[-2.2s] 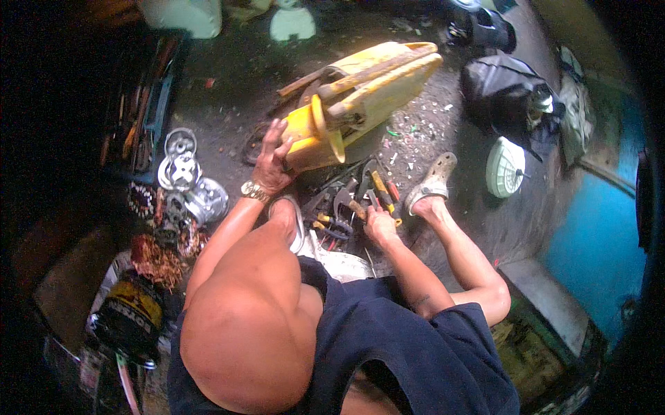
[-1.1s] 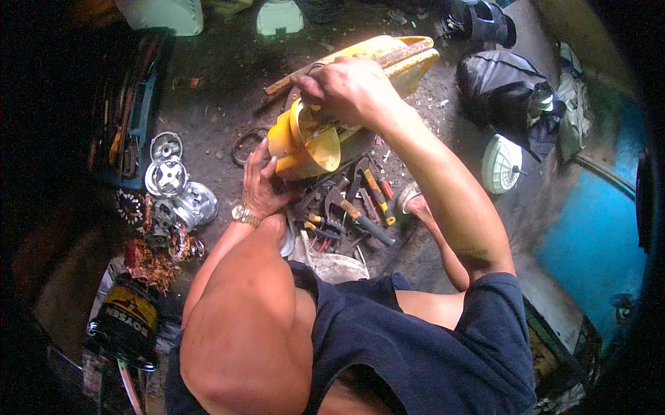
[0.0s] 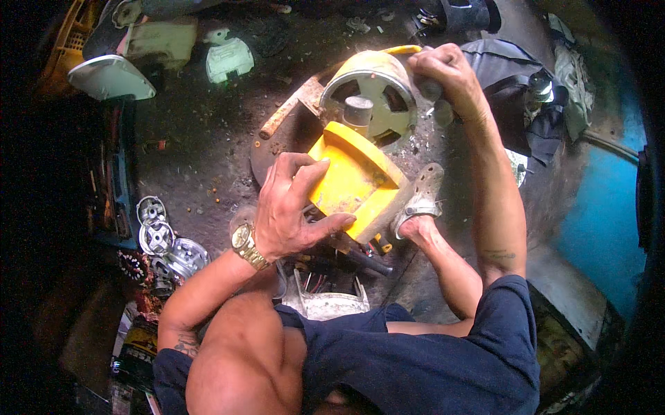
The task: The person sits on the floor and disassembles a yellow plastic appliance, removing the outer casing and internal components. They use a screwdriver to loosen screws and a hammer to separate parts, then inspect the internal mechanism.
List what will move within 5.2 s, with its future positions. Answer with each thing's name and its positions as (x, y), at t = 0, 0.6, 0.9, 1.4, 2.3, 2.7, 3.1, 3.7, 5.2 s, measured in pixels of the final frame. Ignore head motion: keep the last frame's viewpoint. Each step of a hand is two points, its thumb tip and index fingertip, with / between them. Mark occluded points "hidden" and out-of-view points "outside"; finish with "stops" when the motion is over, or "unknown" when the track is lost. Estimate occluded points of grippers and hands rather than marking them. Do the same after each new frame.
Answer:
yellow motor appliance with tubular frame: (362, 130) (382, 109) (381, 114) (371, 120) (372, 123) (384, 112) (381, 112) (381, 116) (370, 120)
left hand: (347, 218)/(327, 163) (333, 220)/(307, 161) (315, 217)/(291, 159) (290, 207)/(267, 162) (297, 209)/(280, 164) (321, 202)/(304, 150) (327, 202)/(309, 150) (357, 153)/(354, 90) (299, 144)/(309, 126)
right hand: (414, 64)/(405, 73) (432, 42)/(433, 59) (419, 37)/(427, 60) (395, 23)/(394, 39) (397, 42)/(407, 63) (427, 28)/(423, 46) (427, 43)/(422, 39) (415, 43)/(412, 67) (413, 46)/(412, 71)

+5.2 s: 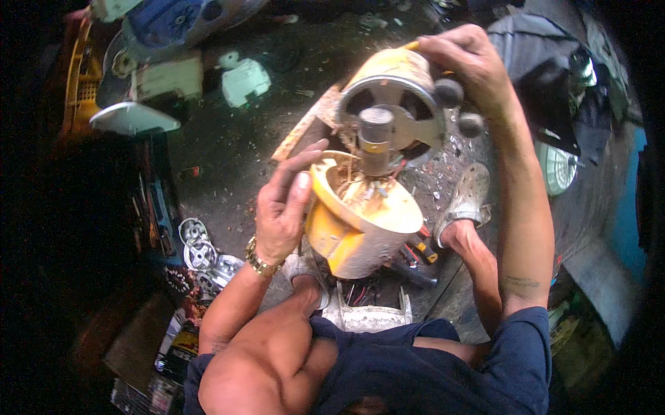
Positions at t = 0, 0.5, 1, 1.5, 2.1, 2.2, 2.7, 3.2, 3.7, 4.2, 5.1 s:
yellow motor appliance with tubular frame: (379, 140) (394, 122) (394, 126) (403, 130) (404, 134) (402, 135) (392, 136) (368, 141) (363, 158) (368, 164) (385, 147)
left hand: (306, 176)/(318, 152) (284, 145)/(286, 125) (295, 105)/(318, 111) (335, 159)/(329, 182) (332, 160)/(326, 186) (331, 160)/(325, 186) (322, 178)/(314, 198) (290, 163)/(287, 161) (300, 173)/(291, 171) (302, 173)/(293, 173) (307, 164)/(296, 166)
right hand: (413, 41)/(422, 70) (442, 1)/(454, 34) (434, 16)/(433, 38) (412, 12)/(405, 26) (503, 89)/(492, 93) (498, 109)/(492, 110) (493, 102)/(478, 98) (457, 81)/(456, 80) (396, 88)/(398, 89) (409, 91)/(414, 92) (447, 48)/(443, 53)

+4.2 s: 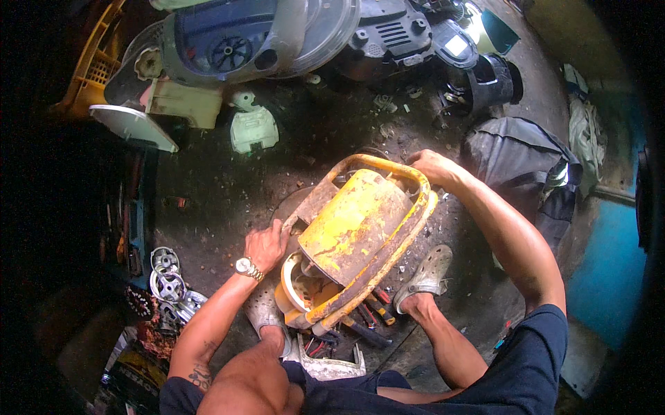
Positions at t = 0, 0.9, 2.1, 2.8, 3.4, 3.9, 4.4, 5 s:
yellow motor appliance with tubular frame: (351, 237) (371, 225) (365, 206) (398, 213) (403, 223) (378, 199) (377, 203) (405, 218)
red utility knife: (367, 315) (367, 315) (367, 315) (367, 315) (367, 315) (362, 308) (416, 313) (447, 213)
left hand: (287, 231)/(277, 229) (297, 227)/(286, 226) (302, 230)/(301, 215) (329, 215)/(330, 202) (352, 205)/(355, 196) (332, 182)/(331, 175) (328, 184)/(330, 181) (350, 204)/(354, 199)
right hand: (403, 180)/(405, 179) (445, 145)/(440, 147) (410, 273)/(399, 250) (442, 235)/(441, 208) (468, 236)/(465, 217) (362, 310)/(365, 305) (395, 307)/(408, 293) (437, 213)/(444, 205)

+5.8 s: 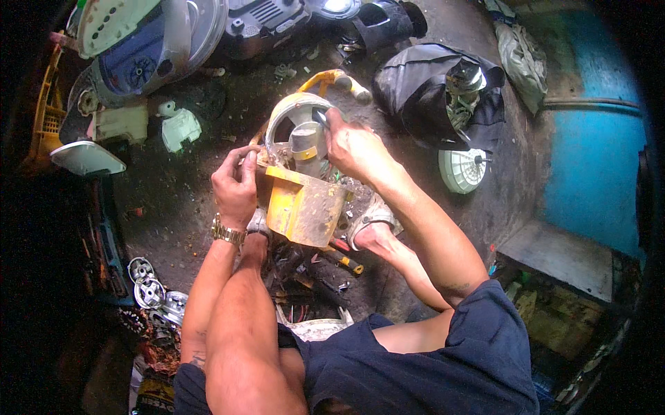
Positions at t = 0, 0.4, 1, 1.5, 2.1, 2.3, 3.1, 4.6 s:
yellow motor appliance with tubular frame: (306, 150) (307, 153) (302, 155) (306, 155) (303, 154) (305, 154) (306, 157) (288, 168)
red utility knife: (323, 119) (334, 132) (324, 119) (325, 116) (325, 122) (320, 118) (323, 130) (359, 186)
left hand: (253, 152)/(257, 150) (254, 152)/(258, 149) (244, 158)/(249, 154) (254, 158)/(258, 155) (251, 161)/(255, 158) (251, 158)/(255, 155) (251, 163)/(253, 162) (228, 166)/(230, 161)
right hand: (329, 132)/(336, 123) (345, 149)/(350, 139) (337, 141)/(339, 129) (335, 137)/(336, 122) (340, 142)/(342, 131) (334, 139)/(336, 129) (336, 152)/(339, 140) (358, 184)/(359, 178)

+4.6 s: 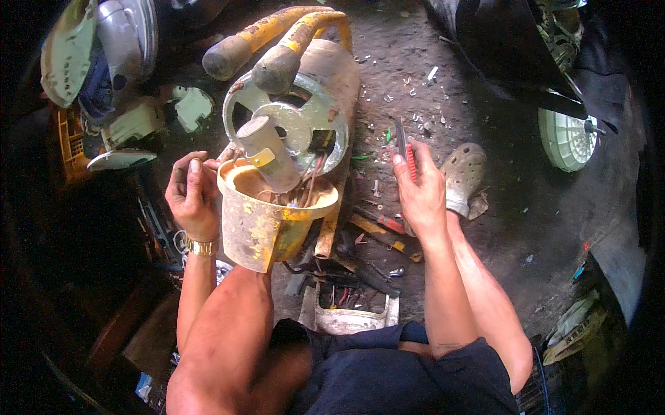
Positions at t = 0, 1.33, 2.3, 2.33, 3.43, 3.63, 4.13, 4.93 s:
red utility knife: (407, 156) (278, 96) (271, 112) (268, 109) (276, 105) (272, 97) (278, 107) (379, 146)
left hand: (193, 160)/(203, 150) (205, 159)/(214, 151) (207, 158)/(215, 150) (207, 158)/(215, 150) (207, 157)/(214, 147) (206, 154)/(214, 144) (216, 155)/(224, 148) (203, 159)/(210, 150)
right hand: (399, 156)/(406, 144) (326, 147)/(313, 96) (328, 156)/(312, 105) (324, 155)/(308, 106) (321, 149)/(310, 99) (318, 145)/(305, 93) (330, 153)/(312, 102) (354, 191)/(350, 132)

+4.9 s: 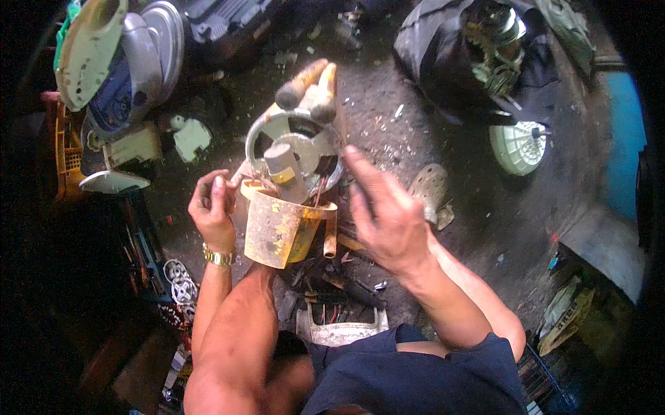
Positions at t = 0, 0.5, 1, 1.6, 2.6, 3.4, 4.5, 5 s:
yellow motor appliance with tubular frame: (294, 164) (299, 161) (295, 162) (297, 155) (296, 194) (285, 178) (276, 182) (282, 165)
red utility knife: (367, 168) (388, 181) (382, 192) stops
left hand: (219, 179)/(224, 172) (213, 177)/(218, 170) (218, 174)/(224, 168) (140, 171)/(141, 161) (259, 228)/(229, 205) (234, 172)/(220, 132) (248, 235)/(216, 206) (240, 235)/(217, 212)
right hand: (357, 195)/(356, 151) (385, 188)/(394, 168) (381, 210)/(386, 187) (388, 260)/(397, 238) (440, 337)/(441, 317) (425, 293)/(426, 275) (425, 284)/(424, 270) (409, 287)/(411, 277)

